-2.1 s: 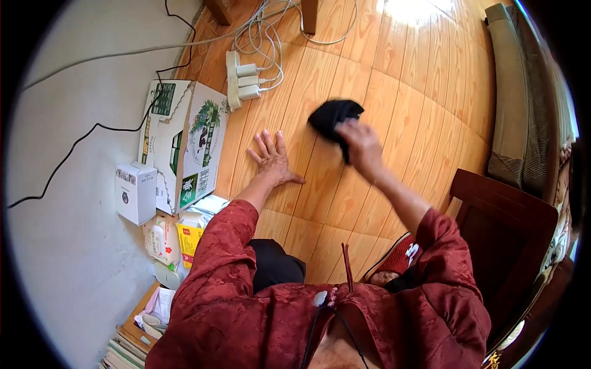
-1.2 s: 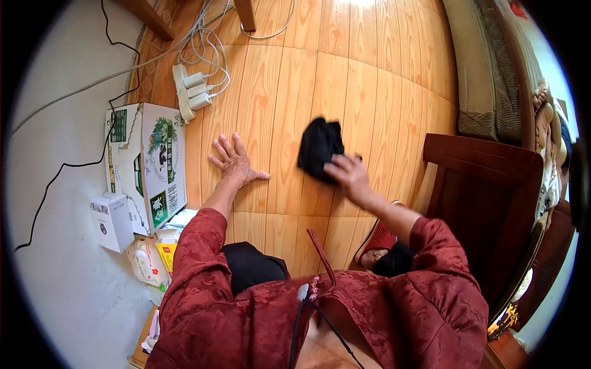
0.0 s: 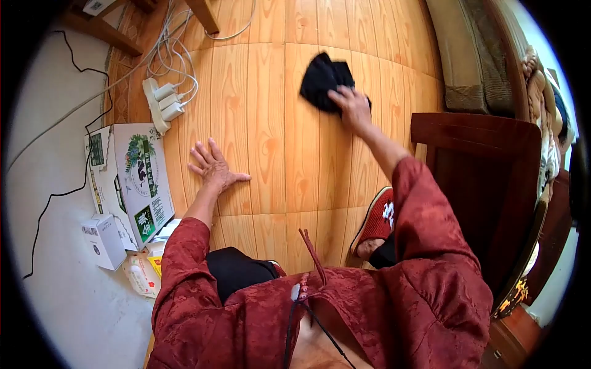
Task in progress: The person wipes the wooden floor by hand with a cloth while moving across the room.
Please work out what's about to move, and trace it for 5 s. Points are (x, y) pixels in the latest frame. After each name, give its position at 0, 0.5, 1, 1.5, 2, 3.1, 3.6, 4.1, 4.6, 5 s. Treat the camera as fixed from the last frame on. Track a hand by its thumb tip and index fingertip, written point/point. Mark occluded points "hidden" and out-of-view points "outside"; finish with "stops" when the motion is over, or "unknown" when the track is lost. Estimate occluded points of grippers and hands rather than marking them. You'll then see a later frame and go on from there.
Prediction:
black cloth: (325, 83) (398, 140) (372, 68) (368, 147) (383, 98) (300, 178) (280, 73) (268, 162) (281, 152) (301, 169)
right hand: (344, 104)/(331, 93) (404, 149)/(411, 139) (380, 70)/(379, 62) (354, 160)/(369, 148) (394, 107)/(399, 94) (314, 206)/(308, 186) (305, 80)/(289, 68) (294, 182)/(278, 178) (308, 176)/(290, 168) (321, 190)/(308, 180)

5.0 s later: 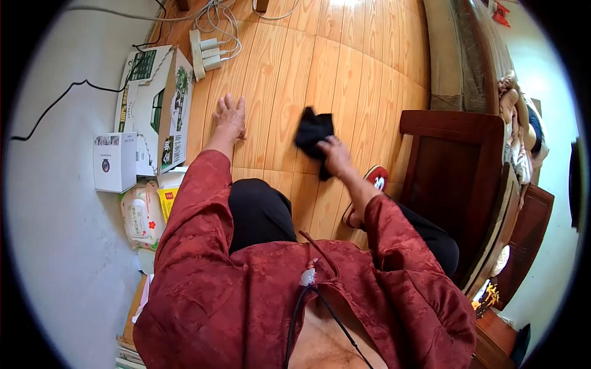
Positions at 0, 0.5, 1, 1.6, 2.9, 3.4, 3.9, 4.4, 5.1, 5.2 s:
black cloth: (314, 135) (345, 81) (313, 147) (329, 62) (343, 5) (338, 33) (353, 30) (345, 0) (289, 16) (305, 9)
left hand: (242, 139)/(241, 97) (242, 134)/(242, 96) (246, 133)/(240, 97) (248, 130)/(242, 96) (318, 92)/(292, 67) (321, 94)/(293, 67) (320, 91)/(292, 67) (321, 90)/(293, 66) (315, 85)/(292, 63) (313, 76)/(294, 50)
right hand: (328, 154)/(319, 144) (371, 102)/(354, 90) (335, 162)/(323, 165) (348, 70)/(336, 66) (344, 13)/(338, 7) (353, 47)/(348, 42) (359, 46)/(352, 40) (356, 12)/(348, 6) (308, 30)/(299, 26) (322, 21)/(313, 15)

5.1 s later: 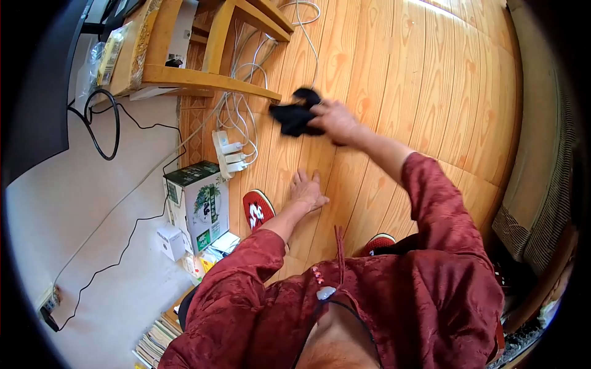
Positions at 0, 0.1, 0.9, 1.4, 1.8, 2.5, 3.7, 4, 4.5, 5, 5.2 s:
black cloth: (297, 114) (317, 97) (300, 55) (365, 24) (370, 43) (369, 152) (437, 105) (446, 156) (439, 167) (485, 160) (443, 222)
left hand: (328, 200)/(311, 167) (327, 190)/(310, 155) (333, 162)/(297, 118) stops
right hand: (324, 130)/(311, 125) (343, 111)/(329, 105) (317, 70)/(307, 66) (370, 36)/(359, 24) (387, 67)/(377, 57) (391, 177)/(381, 170) (449, 114)/(445, 100) (455, 172)/(464, 164) (410, 183)/(431, 161) (492, 163)/(500, 160) (445, 227)/(460, 213)

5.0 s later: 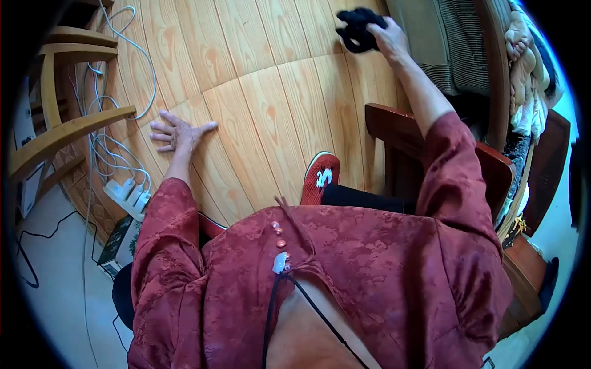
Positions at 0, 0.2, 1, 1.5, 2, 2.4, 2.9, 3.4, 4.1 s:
black cloth: (359, 29) (357, 108) (375, 82) (382, 66) outside (365, 11) outside (356, 33) (302, 5)
right hand: (368, 26)/(375, 21) (362, 110)/(367, 90) (389, 79)/(397, 72) (385, 49)/(396, 57) outside (365, 21)/(373, 10) outside (353, 60)/(362, 39) (312, 9)/(317, 4)

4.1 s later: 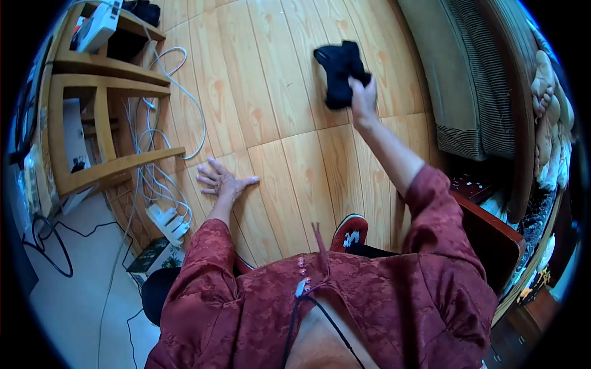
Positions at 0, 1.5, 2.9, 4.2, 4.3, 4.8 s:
black cloth: (341, 72) (306, 53) (313, 114) (224, 74) (213, 59) (258, 65)
right hand: (349, 78)/(355, 70) (315, 59)/(321, 48) (346, 141)/(363, 122) stops

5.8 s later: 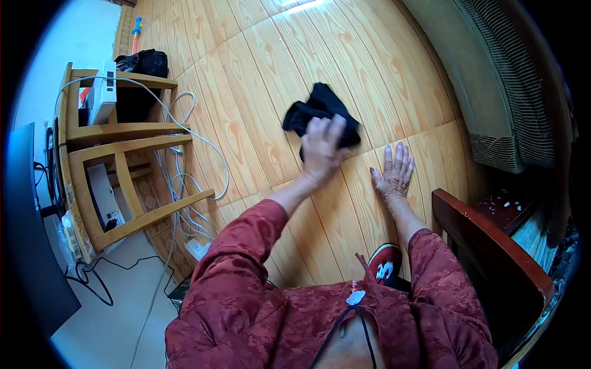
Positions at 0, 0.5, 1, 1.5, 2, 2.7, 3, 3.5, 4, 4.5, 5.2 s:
black cloth: (320, 117) (300, 46) (392, 97) (298, 42) (400, 111) (271, 55) (274, 119) (245, 62) (255, 114) (222, 78) (218, 97)
left hand: (344, 148)/(345, 121) (310, 67)/(313, 50) (415, 136)/(425, 116) (299, 54)/(309, 46) (428, 152)/(438, 141) (278, 62)/(281, 48) (280, 165)/(285, 146) (250, 92)/(250, 75) (259, 165)/(265, 150) (221, 108)/(222, 99) (208, 120)/(204, 111)

